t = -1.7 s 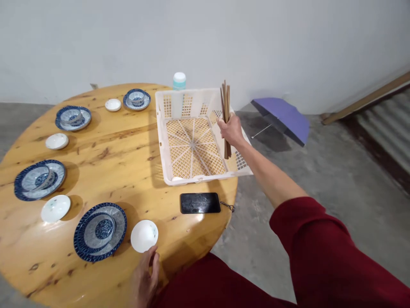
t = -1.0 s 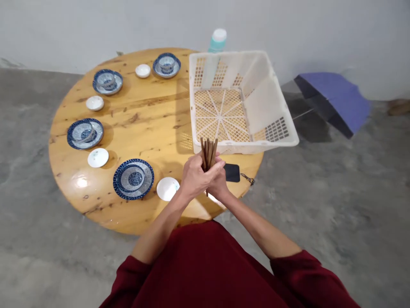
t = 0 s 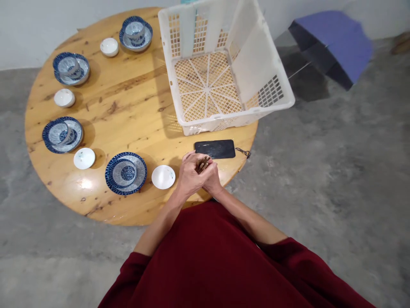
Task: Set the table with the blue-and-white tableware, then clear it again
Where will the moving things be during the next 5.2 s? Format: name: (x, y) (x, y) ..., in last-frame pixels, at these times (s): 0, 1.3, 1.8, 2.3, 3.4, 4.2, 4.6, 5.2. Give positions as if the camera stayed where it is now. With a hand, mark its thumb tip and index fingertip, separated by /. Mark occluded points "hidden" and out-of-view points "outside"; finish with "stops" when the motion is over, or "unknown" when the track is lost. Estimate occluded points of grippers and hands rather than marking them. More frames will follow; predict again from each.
bunch of wooden chopsticks: (203, 165) (202, 164) (200, 165) (197, 166) (170, 189) (152, 243) (164, 229) (163, 225)
pair of wooden chopsticks: hidden hidden hidden hidden (222, 200) (192, 208) (170, 186) (166, 181)
left hand: (213, 165)/(211, 165) (207, 167)/(210, 163) (208, 167)/(212, 165) (209, 165)/(212, 167) (177, 187)/(190, 186) (152, 232)/(160, 222) (165, 208)/(169, 208) (166, 203)/(170, 207)
right hand: (191, 171)/(191, 168) (209, 162)/(201, 156) (208, 163)/(199, 160) (208, 161)/(200, 162) (240, 202)/(237, 197) (195, 190)/(194, 191) (165, 160)/(165, 162) (161, 156)/(163, 157)

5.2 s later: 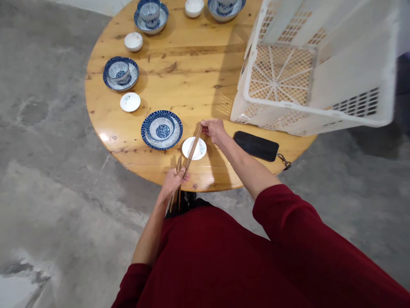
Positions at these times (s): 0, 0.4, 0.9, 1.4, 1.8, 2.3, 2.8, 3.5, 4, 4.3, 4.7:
bunch of wooden chopsticks: (176, 185) (175, 184) (175, 183) (173, 182) (166, 178) (172, 190) (178, 212) (56, 239) (47, 212) (40, 191) (45, 145)
pair of wooden chopsticks: hidden hidden hidden hidden hidden hidden hidden (103, 204) (83, 155) (74, 128) (76, 111)
left hand: (188, 167)/(188, 173) (186, 165)/(187, 172) (187, 165)/(187, 173) (185, 164)/(185, 171) (175, 162)/(176, 167) (181, 178)/(188, 176) (190, 202)/(197, 205) (46, 225)/(68, 213) (41, 199)/(63, 192) (36, 177)/(57, 173) (47, 133)/(67, 136)
right hand: (199, 124)/(202, 124) (200, 124)/(202, 125) (197, 121)/(201, 127) (200, 123)/(202, 127) (209, 123)/(211, 130) (191, 164)/(187, 160) (171, 201)/(176, 199) (102, 192)/(107, 193) (77, 145)/(87, 144) (69, 117)/(77, 120) (72, 105)/(73, 108)

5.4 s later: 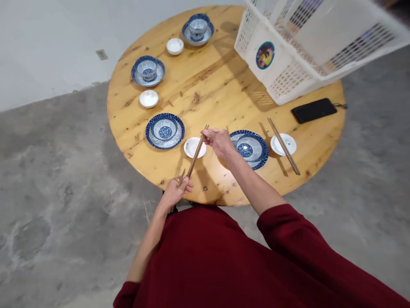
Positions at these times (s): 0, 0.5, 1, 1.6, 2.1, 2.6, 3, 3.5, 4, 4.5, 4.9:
bunch of wooden chopsticks: (178, 188) (173, 180) (177, 178) (175, 178) (161, 176) (146, 166) (148, 166) (144, 164) (145, 159) (146, 161) (147, 168)
pair of wooden chopsticks: (197, 153) (192, 148) (194, 146) (193, 146) (190, 148) stops
left hand: (191, 176)/(193, 185) (188, 165)/(188, 173) (191, 160)/(190, 168) (188, 159)/(188, 166) (167, 158)/(173, 160) (155, 155)/(165, 153) (156, 159)/(165, 158) (151, 160)/(160, 165) (155, 157)/(154, 159) (156, 159)/(156, 162) (154, 164)/(154, 162)
right hand: (199, 130)/(204, 134) (196, 126)/(199, 128) (196, 125)/(200, 127) (200, 123)/(202, 128) (211, 140)/(209, 142) (191, 156)/(189, 156) (180, 161)/(178, 159) (154, 165)/(149, 162) (137, 172)/(138, 162) (138, 166)/(137, 162) (133, 175)/(130, 166)

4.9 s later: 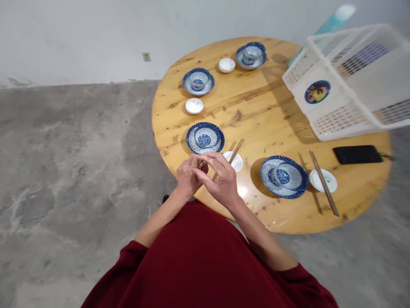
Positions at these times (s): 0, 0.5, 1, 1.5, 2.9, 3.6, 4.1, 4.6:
left hand: (202, 164)/(202, 162) (204, 166)/(203, 163) (210, 168)/(210, 171) (213, 170)/(212, 167) (218, 163)/(213, 165) unknown
right hand: (196, 169)/(195, 159) (199, 166)/(191, 162) (202, 165)/(193, 166) (202, 168)/(196, 163) (202, 159)/(196, 158) (199, 159)/(198, 157) (203, 161)/(200, 158) (215, 164)/(208, 162)

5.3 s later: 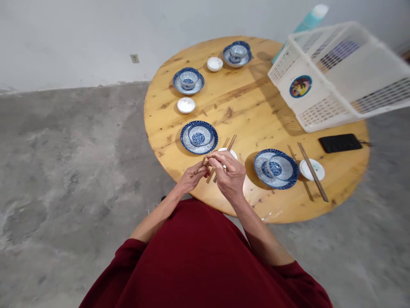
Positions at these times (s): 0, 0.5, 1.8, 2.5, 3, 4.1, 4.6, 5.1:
bunch of wooden chopsticks: (201, 168) (162, 157) (119, 173) (128, 127) (136, 104) (159, 101) (165, 99) (166, 99)
pair of wooden chopsticks: (207, 163) (221, 154) (150, 157) (160, 124) (166, 111) (188, 102) stops
left hand: (208, 170)/(212, 172) (168, 156)/(174, 160) (123, 171)/(131, 172) (137, 126)/(136, 137) (142, 107)/(137, 117) (164, 103)/(162, 109) (167, 100)/(166, 106) (168, 100)/(164, 105)
right hand: (212, 159)/(205, 160) (247, 140)/(240, 139) (162, 132)/(163, 136) (180, 103)/(179, 110) (187, 95)/(187, 100) (197, 90)/(197, 89) (198, 94)/(198, 96) (198, 94)/(196, 95)

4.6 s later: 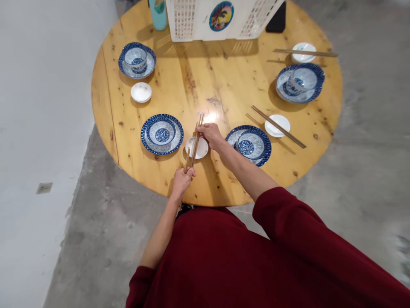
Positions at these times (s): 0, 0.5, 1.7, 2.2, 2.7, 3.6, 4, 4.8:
bunch of wooden chopsticks: (186, 172) (186, 171) (162, 202) (103, 187) (86, 140) (79, 98) (89, 103) (101, 96)
left hand: (193, 170)/(195, 174) (192, 169)/(194, 176) (178, 187)/(179, 199) (97, 217)/(102, 204) (81, 205)/(95, 199) (77, 127)/(88, 127) (70, 114)/(85, 122) (77, 102)/(84, 112)
right hand: (195, 129)/(198, 130) (196, 129)/(197, 132) (155, 186)/(162, 194) (104, 183)/(112, 187) (84, 132)/(96, 143) (79, 92)/(84, 101) (86, 84)/(97, 95) (115, 84)/(121, 92)

